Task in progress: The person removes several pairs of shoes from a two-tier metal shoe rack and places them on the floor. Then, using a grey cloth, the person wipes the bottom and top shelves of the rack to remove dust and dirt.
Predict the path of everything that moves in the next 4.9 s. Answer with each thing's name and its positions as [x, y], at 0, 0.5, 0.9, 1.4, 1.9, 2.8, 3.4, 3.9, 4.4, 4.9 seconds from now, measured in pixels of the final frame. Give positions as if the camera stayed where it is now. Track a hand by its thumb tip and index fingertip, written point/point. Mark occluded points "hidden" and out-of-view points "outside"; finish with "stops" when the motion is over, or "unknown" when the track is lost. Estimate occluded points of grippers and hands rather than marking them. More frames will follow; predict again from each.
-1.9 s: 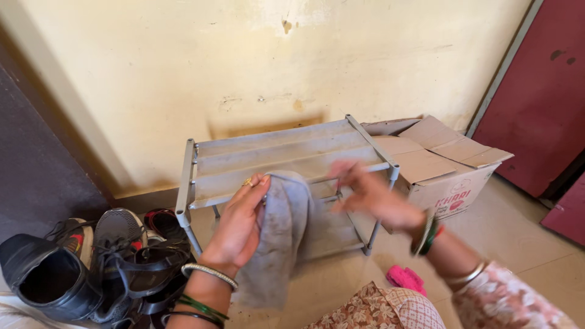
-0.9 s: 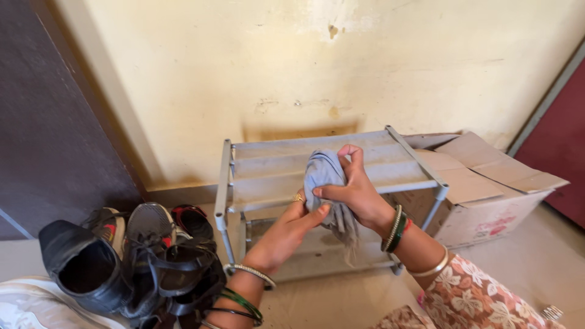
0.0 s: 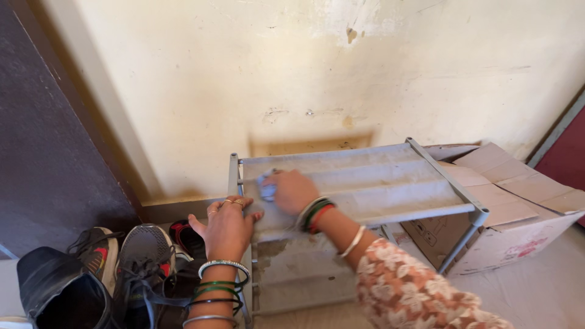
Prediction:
grey cloth: [268, 186] [468, 184] [254, 196] [393, 187] [423, 188] [433, 183] [442, 177] [423, 178] [251, 168] [462, 150]
left hand: [258, 215]/[250, 204] [254, 215]/[248, 201] [250, 230]/[248, 206] [254, 213]/[245, 193] [252, 212]/[230, 199] [249, 188]/[238, 197] [237, 189]/[228, 191] [259, 196]/[256, 186] [265, 197]/[264, 187] [265, 198]/[264, 188]
right hand: [272, 192]/[263, 184] [419, 172]/[411, 168] [264, 218]/[255, 195] [407, 192]/[394, 178] [434, 180]/[422, 168] [445, 172]/[431, 160] [459, 162]/[448, 149] [429, 166]/[424, 148] [259, 173]/[247, 170] [414, 144]/[409, 145]

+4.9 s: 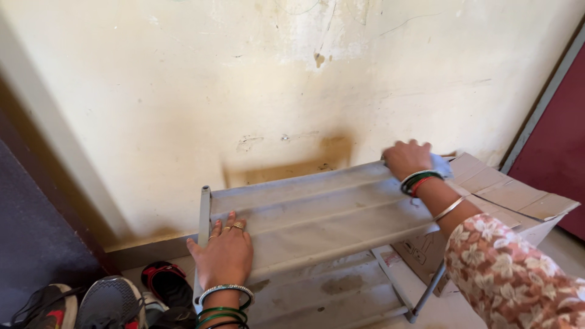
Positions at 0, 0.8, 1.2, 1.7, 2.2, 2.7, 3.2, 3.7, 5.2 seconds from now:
grey cloth: [440, 165] [377, 175] [274, 193] [375, 194] [264, 244] [425, 209] [307, 230] [448, 185] [397, 192]
left hand: [240, 233]/[240, 220] [238, 230]/[239, 219] [240, 230]/[239, 219] [235, 229]/[233, 214] [243, 236]/[240, 212] [248, 225]/[238, 213] [250, 224]/[238, 213] [251, 224]/[240, 208] [354, 231]/[338, 207]
right hand: [392, 162]/[388, 163] [374, 168]/[374, 168] [292, 192]/[268, 184] [384, 191]/[376, 190] [288, 241]/[266, 234] [428, 204]/[420, 206] [313, 246]/[296, 243] [458, 185]/[447, 177] [403, 206]/[391, 184]

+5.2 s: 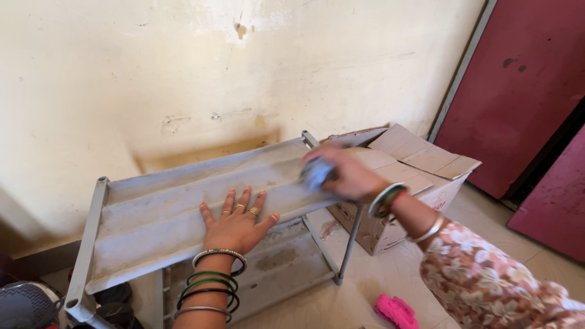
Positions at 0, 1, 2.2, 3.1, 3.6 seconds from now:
grey cloth: [316, 173] [312, 191] [349, 147] [360, 143] [345, 140]
left hand: [275, 218]/[261, 193] [275, 217]/[262, 193] [281, 215]/[252, 189] [286, 214]/[250, 196] [289, 213]/[256, 188]
right hand: [323, 187]/[309, 165] [319, 181]/[313, 183] [309, 154]/[303, 155] [314, 146]/[313, 146] [313, 141]/[313, 141]

